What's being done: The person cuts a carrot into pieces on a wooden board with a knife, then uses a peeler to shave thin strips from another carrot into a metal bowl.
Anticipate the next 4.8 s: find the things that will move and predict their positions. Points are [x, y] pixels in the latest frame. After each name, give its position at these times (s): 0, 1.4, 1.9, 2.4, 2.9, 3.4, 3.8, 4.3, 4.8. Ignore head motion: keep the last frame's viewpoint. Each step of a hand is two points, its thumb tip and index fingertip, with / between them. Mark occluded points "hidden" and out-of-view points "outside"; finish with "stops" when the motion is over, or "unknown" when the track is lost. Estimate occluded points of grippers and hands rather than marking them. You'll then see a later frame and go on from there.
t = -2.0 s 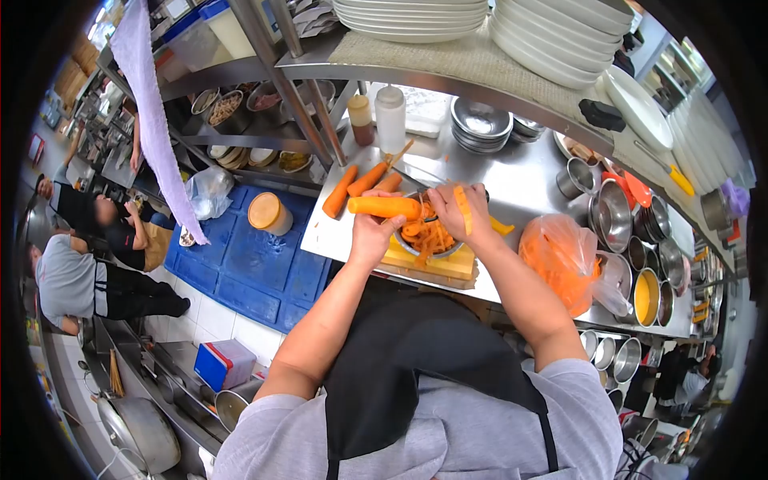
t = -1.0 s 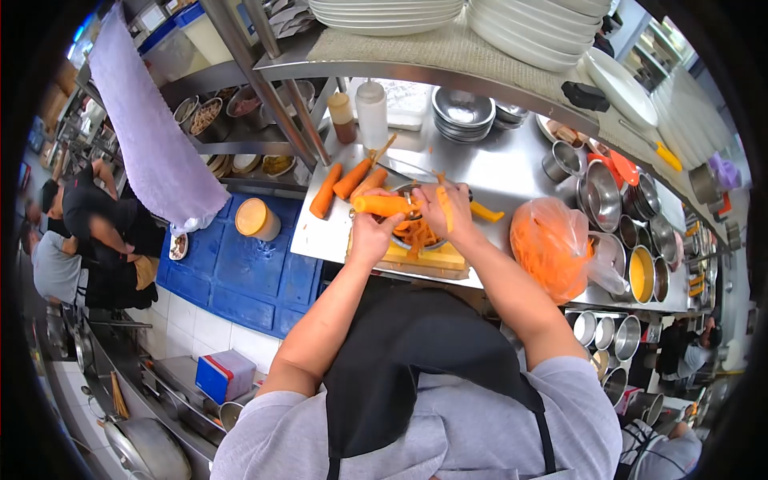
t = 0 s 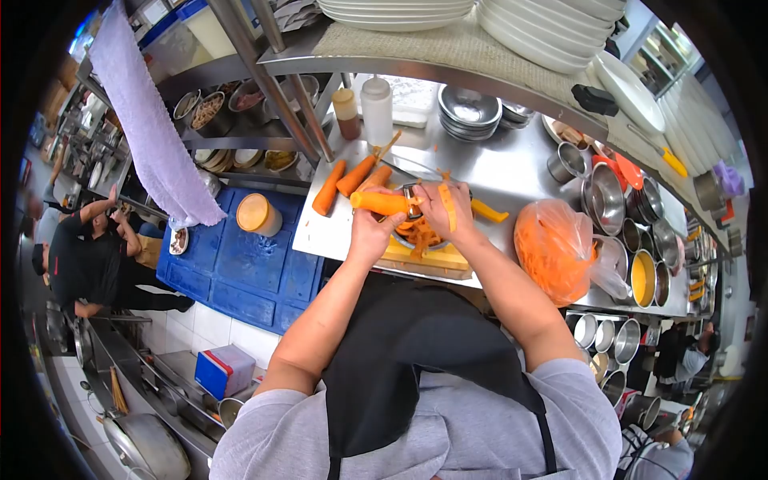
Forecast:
peeled carrot: [380, 203] [323, 235] stops
metal vegetable peeler: [412, 200] [461, 210] [457, 215] [502, 249] [493, 309] [500, 298] [505, 290] [510, 280] [509, 282]
left hand: [404, 215]/[391, 193] [424, 185]/[428, 177] [450, 230]/[453, 226] [436, 218]/[441, 209] [378, 199]/[370, 175] [303, 213]/[303, 205] [290, 303]/[287, 300] [295, 321]/[297, 328] [303, 347]/[305, 346]
right hand: [417, 189]/[424, 199] [460, 203]/[469, 210] [458, 204]/[464, 213] [506, 239]/[504, 256] [500, 295]/[492, 314] [506, 338]/[503, 356] [517, 314]/[511, 335] [524, 257]/[506, 276] [517, 259]/[504, 279]

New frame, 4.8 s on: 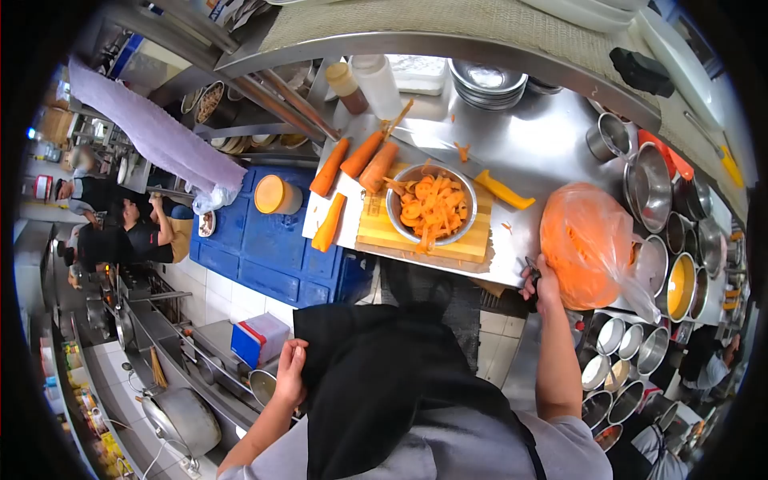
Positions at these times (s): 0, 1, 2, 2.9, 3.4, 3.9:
thick carrot: [378, 167] [387, 161] [362, 192] [365, 181] [364, 193] [363, 187]
metal vegetable peeler: [530, 278] [518, 275] [442, 187] [406, 167] [352, 200] [380, 165]
left hand: [300, 346]/[304, 343] [386, 184]/[373, 156] [342, 187]/[361, 186] [336, 169]/[357, 163] [339, 178]/[362, 175] [348, 179]/[362, 172]
right hand: [542, 253]/[526, 275] [542, 252]/[514, 264] [437, 196]/[450, 175] [411, 170]/[419, 171] [354, 195]/[361, 194] [382, 154]/[392, 158]

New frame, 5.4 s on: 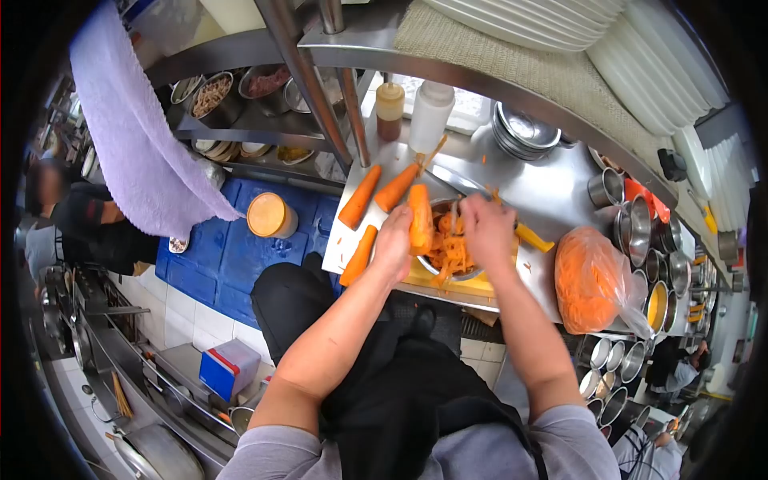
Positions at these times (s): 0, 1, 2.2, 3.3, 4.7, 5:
thick carrot: [419, 218] [430, 235] [436, 231] [434, 232] [426, 231] [422, 230]
metal vegetable peeler: [457, 215] [436, 208] [478, 203] [468, 201] [450, 222] [473, 229]
left hand: [407, 209]/[422, 207] [415, 208]/[432, 214] [428, 213]/[445, 219] [424, 219]/[438, 216] [406, 206]/[425, 211] [401, 207]/[418, 212]
right hand: [463, 205]/[468, 212] [443, 208]/[451, 210] [480, 194]/[487, 198] [473, 195]/[481, 199] [454, 225]/[446, 216] [469, 233]/[466, 226]

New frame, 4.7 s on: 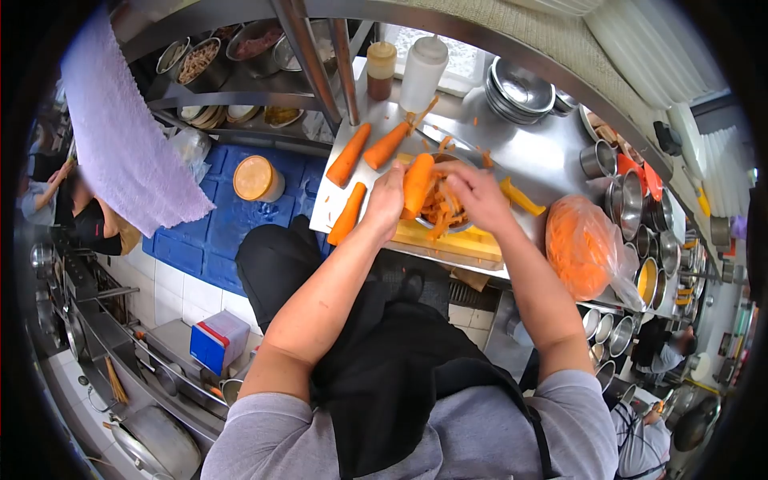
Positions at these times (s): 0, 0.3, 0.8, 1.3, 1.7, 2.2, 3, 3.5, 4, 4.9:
thick carrot: [416, 186] [413, 185] [418, 210] [424, 200] [423, 191] [422, 184] [426, 187] [419, 179] [426, 183] [419, 183]
metal vegetable peeler: [442, 176] [465, 186] [424, 204] [481, 163] [458, 201] [439, 192] [467, 155] [424, 189] [429, 190] [428, 197]
left hand: [397, 159]/[416, 167] [391, 161]/[409, 168] [405, 166]/[423, 190] [409, 167]/[424, 186] [405, 161]/[420, 173] [408, 166]/[422, 163] [416, 172]/[432, 171] [407, 167]/[419, 164] [413, 168]/[428, 166] [410, 169]/[422, 164]
right hand: [446, 178]/[438, 170] [461, 189]/[458, 183] [424, 193]/[424, 180] [482, 160]/[482, 150] [459, 198]/[451, 187] [440, 182]/[453, 182] [464, 147]/[473, 149] [428, 177]/[442, 179] [430, 179]/[445, 178] [430, 186]/[444, 189]

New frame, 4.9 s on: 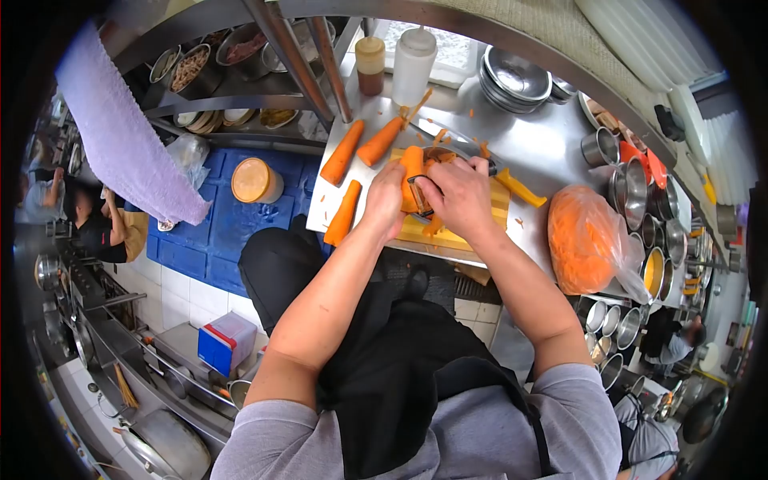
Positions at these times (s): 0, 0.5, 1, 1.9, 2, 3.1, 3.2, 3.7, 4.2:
thick carrot: [412, 179] [425, 189] [396, 170] [407, 171] [405, 173] [405, 173] [405, 172] [422, 188] [402, 170]
metal vegetable peeler: [419, 193] [465, 148] [409, 184] [443, 146] [432, 160] [424, 185] [417, 191] [466, 147] [410, 192]
left hand: [401, 164]/[414, 159] [411, 170]/[430, 170] [388, 160]/[397, 149] [396, 158]/[410, 155] [390, 158]/[403, 152] [389, 159]/[399, 148] [390, 160]/[400, 149] [406, 173]/[422, 167] [386, 162]/[395, 150]
right hand: [421, 181]/[435, 184] [461, 142]/[470, 143] [409, 173]/[424, 177] [446, 142]/[458, 147] [435, 153]/[449, 158] [427, 171]/[441, 176] [418, 180]/[433, 185] [468, 136]/[476, 142] [409, 180]/[423, 183]

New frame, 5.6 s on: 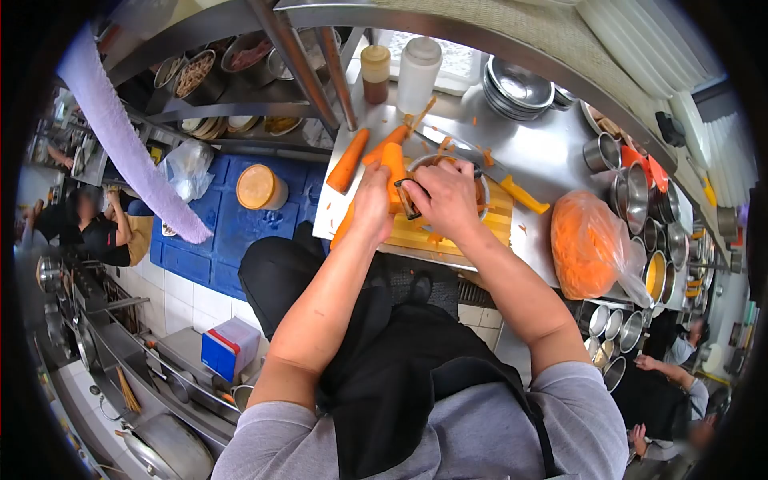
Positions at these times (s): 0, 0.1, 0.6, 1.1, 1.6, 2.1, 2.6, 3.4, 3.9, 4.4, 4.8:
thick carrot: [394, 175] [396, 178] [421, 187] [414, 184] [433, 185] [422, 186] [422, 193] [428, 201] [422, 195] [447, 197] [365, 178]
metal vegetable peeler: [408, 197] [410, 198] [463, 148] [425, 201] [434, 203] [455, 169] [438, 161] [475, 155] [447, 241] [523, 221] [540, 265]
left hand: [382, 166]/[390, 157] [387, 169]/[395, 159] [408, 173]/[425, 168] [401, 171]/[416, 166] [422, 168]/[437, 164] [413, 174]/[426, 173] [414, 176]/[429, 172] [415, 183]/[432, 184] [413, 174]/[429, 183] [453, 213]/[441, 187] [369, 174]/[367, 171]
right hand: [406, 185]/[421, 187] [408, 186]/[423, 187] [462, 137]/[471, 140] [428, 189]/[441, 193] [434, 189]/[445, 187] [459, 162]/[467, 167] [438, 159]/[449, 157] [477, 148]/[485, 149] [443, 234]/[447, 188] [529, 206]/[517, 196] [558, 249]/[536, 256]

